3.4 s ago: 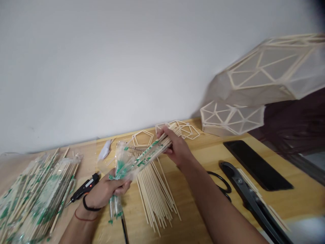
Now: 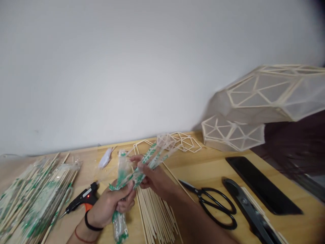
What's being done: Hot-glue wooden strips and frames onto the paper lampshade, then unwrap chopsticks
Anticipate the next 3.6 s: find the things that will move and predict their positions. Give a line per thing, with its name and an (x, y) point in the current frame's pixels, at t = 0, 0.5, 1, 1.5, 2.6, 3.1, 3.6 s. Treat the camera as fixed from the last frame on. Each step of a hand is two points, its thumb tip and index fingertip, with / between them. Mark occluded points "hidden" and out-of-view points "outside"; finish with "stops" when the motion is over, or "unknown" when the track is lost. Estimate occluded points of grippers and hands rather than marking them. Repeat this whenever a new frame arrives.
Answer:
bunch of clear plastic wrappers with green print: (129, 180) (113, 183) (125, 179) (125, 181) (134, 204) (135, 195) (142, 190)
left hand: (134, 181)/(125, 201) (124, 164)/(128, 175) (137, 182)/(135, 179) (136, 179)/(132, 175) (151, 224)/(131, 226) (147, 197)/(144, 214) (147, 191)/(154, 203)
right hand: (137, 164)/(132, 169) (154, 144)/(157, 156) (125, 190)/(131, 196) (124, 195)/(125, 203) (120, 222)/(126, 217) (141, 161)/(146, 180) (153, 149)/(167, 168)

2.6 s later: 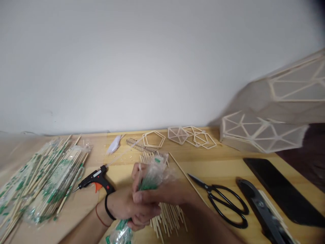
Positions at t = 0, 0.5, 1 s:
bunch of clear plastic wrappers with green print: (144, 190) (145, 182) (151, 178)
left hand: (161, 210)/(139, 209) (158, 185)/(152, 200) (157, 179)/(162, 191)
right hand: (133, 205)/(136, 200) (154, 150)/(157, 169) (167, 139)/(179, 159)

